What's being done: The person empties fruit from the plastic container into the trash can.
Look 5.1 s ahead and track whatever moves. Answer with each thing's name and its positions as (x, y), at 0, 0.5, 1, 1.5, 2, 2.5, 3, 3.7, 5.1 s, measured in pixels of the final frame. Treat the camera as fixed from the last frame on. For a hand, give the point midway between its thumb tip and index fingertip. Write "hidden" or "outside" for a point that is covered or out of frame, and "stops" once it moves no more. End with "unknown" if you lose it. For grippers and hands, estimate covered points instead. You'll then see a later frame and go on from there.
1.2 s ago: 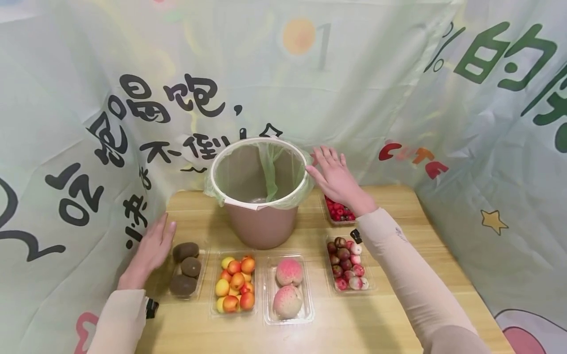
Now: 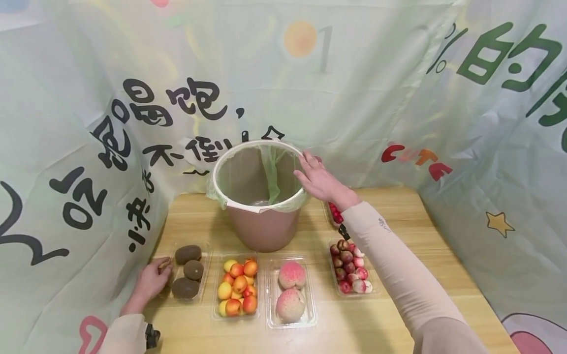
clear plastic kiwi container: (187, 273) (186, 274) (186, 272) (187, 271) (189, 261) (187, 246) (181, 227) (179, 204) (199, 159)
three brown kiwis: (189, 271) (188, 271) (188, 269) (189, 267) (190, 256) (190, 242) (184, 224) (181, 201) (201, 155)
left hand: (172, 263) (172, 266) (171, 269) (171, 268) (173, 257) (169, 245) (162, 228) (160, 203) (179, 157)

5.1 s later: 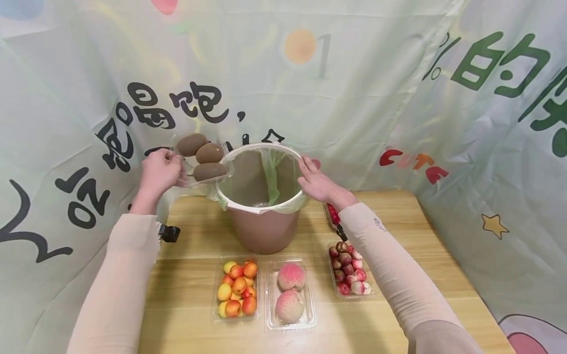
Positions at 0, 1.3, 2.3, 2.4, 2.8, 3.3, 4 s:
clear plastic kiwi container: (201, 160) (234, 154) (235, 148) (235, 148) (237, 147) (234, 146) (232, 145)
three brown kiwis: (204, 156) (235, 153) stops
left hand: (182, 159) (215, 146) (217, 143) (217, 142) (218, 141) (217, 141) (215, 136)

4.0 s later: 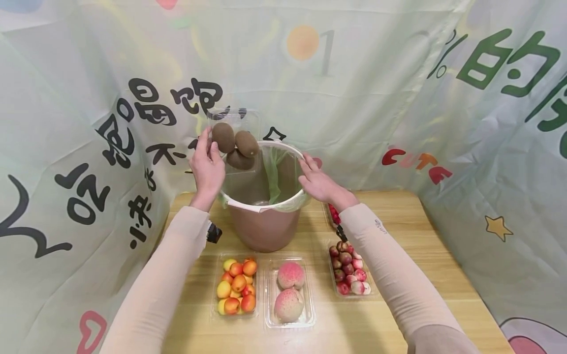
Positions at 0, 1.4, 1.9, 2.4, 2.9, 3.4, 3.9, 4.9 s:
clear plastic kiwi container: (233, 143) (227, 140) (224, 139) (214, 136) (180, 146) (165, 175) (177, 199) (187, 246)
three brown kiwis: (236, 147) (247, 164) hidden hidden hidden hidden hidden hidden
left hand: (216, 134) (211, 132) (208, 131) (196, 129) (161, 139) (139, 165) (153, 190) (167, 235)

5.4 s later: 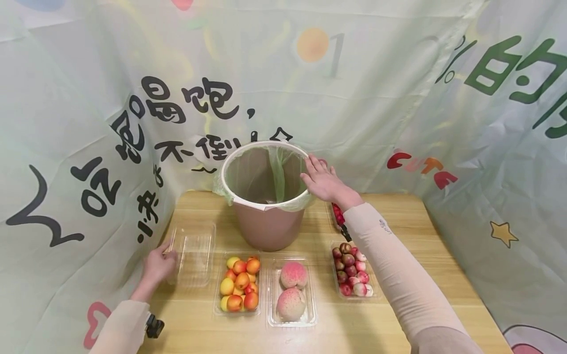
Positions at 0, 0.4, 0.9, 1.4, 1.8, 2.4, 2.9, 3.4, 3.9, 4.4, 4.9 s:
clear plastic kiwi container: (192, 255) (190, 263) (189, 274) stops
left hand: (174, 247) (174, 252) (175, 258) (171, 262) (170, 260) (182, 245) (204, 250) (217, 258) (224, 265) (224, 269) (225, 271)

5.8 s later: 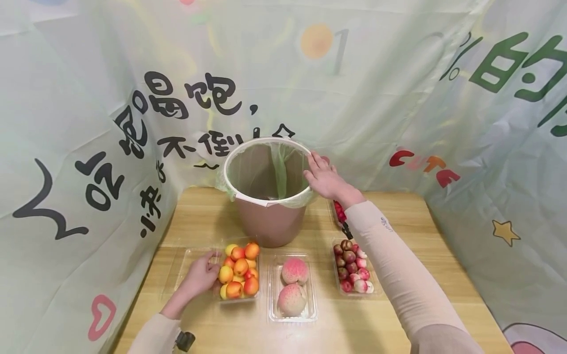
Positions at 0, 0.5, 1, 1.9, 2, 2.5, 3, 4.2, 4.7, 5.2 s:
clear plastic apricot container: (239, 273) (232, 260) (213, 240) (201, 199) (204, 196) (212, 181) (227, 167) (254, 149) stops
yellow-orange apricots: (239, 271) (233, 258) (214, 238) (202, 197) (205, 194) (213, 179) (227, 167) (254, 150) stops
left hand: (224, 263) (216, 248) (193, 230) (180, 192) (183, 188) (193, 174) (209, 161) (232, 144) stops

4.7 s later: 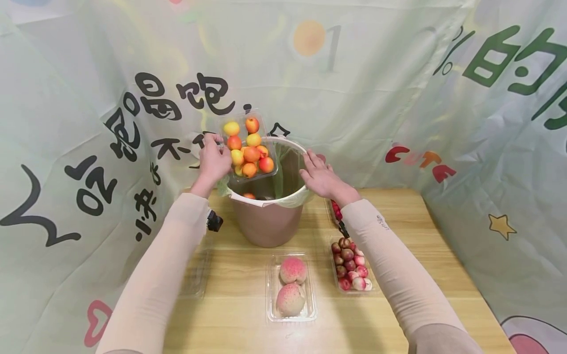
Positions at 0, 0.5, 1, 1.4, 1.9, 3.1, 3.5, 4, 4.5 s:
yellow-orange apricots: (248, 150) (247, 150) (248, 148) (248, 144) (248, 143) (253, 163) (253, 165) (247, 159) (252, 154)

